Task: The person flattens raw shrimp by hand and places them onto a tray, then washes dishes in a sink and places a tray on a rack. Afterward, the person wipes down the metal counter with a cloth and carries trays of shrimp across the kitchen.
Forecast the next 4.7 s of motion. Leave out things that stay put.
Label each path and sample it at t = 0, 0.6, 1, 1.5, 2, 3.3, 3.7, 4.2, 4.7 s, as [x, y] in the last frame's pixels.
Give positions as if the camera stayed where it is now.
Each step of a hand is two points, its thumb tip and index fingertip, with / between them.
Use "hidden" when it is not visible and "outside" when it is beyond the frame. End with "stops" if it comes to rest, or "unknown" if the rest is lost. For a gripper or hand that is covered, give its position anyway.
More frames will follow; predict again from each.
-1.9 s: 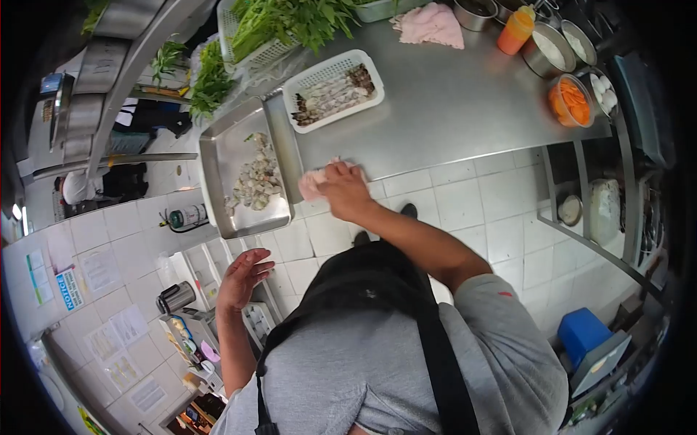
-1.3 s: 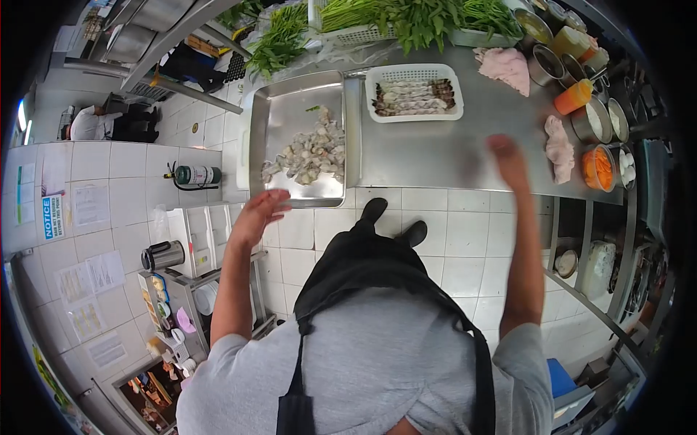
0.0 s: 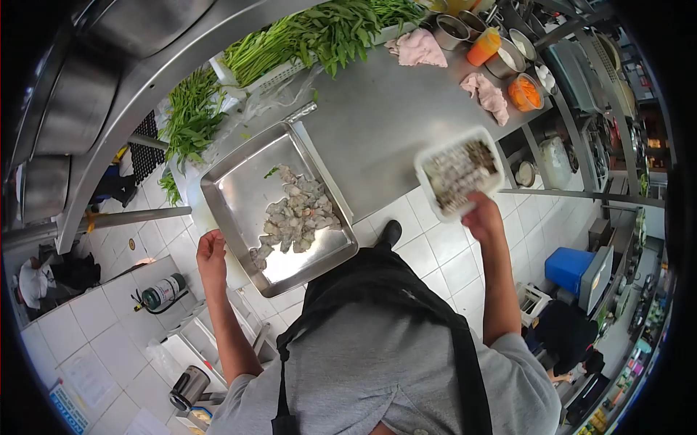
metal tray of peeled shrimp: [279, 209] [276, 210] [284, 209] [437, 196] [552, 253] [615, 201] [623, 196] [633, 205] [637, 220]
white plastic basket of flattened shrimp: [461, 173] [497, 256] [496, 260] [517, 294] [561, 320] [626, 243] [630, 245] [629, 261] [621, 279]
left hand: [219, 233]/[219, 230] [241, 237]/[234, 241] [241, 254]/[243, 258] [400, 228]/[400, 226] [541, 255]/[541, 256] [611, 198]/[611, 199] [621, 191]/[620, 191] [632, 198]/[631, 197] [636, 209]/[636, 209]
right hand: [469, 192]/[464, 192] [493, 273]/[490, 270] [494, 278]/[488, 276] [512, 307]/[507, 305] [554, 331]/[550, 327] [625, 251]/[622, 250] [628, 250]/[626, 249] [626, 263]/[626, 262] [619, 279]/[619, 278]

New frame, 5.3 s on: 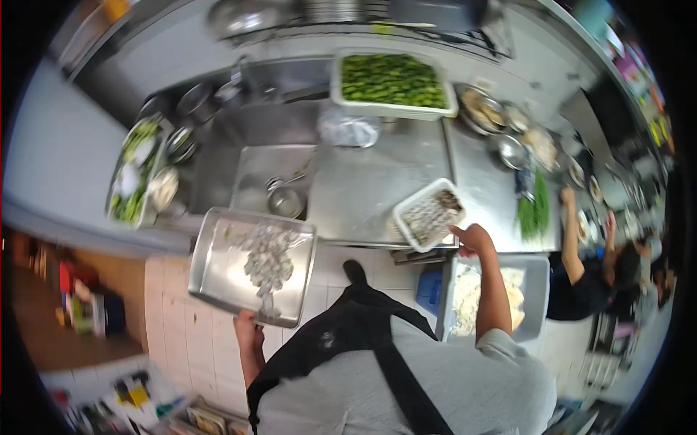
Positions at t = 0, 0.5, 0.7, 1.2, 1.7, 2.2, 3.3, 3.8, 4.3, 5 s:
metal tray of peeled shrimp: [254, 266] [300, 218] [315, 215] [365, 223] [365, 223] hidden hidden hidden hidden hidden
white plastic basket of flattened shrimp: [430, 214] [434, 219] [447, 205] [331, 199] [196, 327] [146, 374] [127, 422] outside outside outside
left hand: [251, 311]/[252, 306] [292, 258]/[295, 255] [311, 253]/[315, 250] [350, 261]/[356, 261] [202, 365]/[210, 350] [153, 389]/[155, 381] [132, 428]/[134, 426] outside outside outside
right hand: [448, 223]/[459, 243] [443, 226]/[444, 229] [456, 220]/[456, 215] [353, 198]/[351, 195] [206, 319]/[207, 315] [146, 369]/[147, 366] [121, 338]/[124, 336] [115, 383]/[117, 380] [117, 412]/[117, 407] [104, 416]/[108, 415]

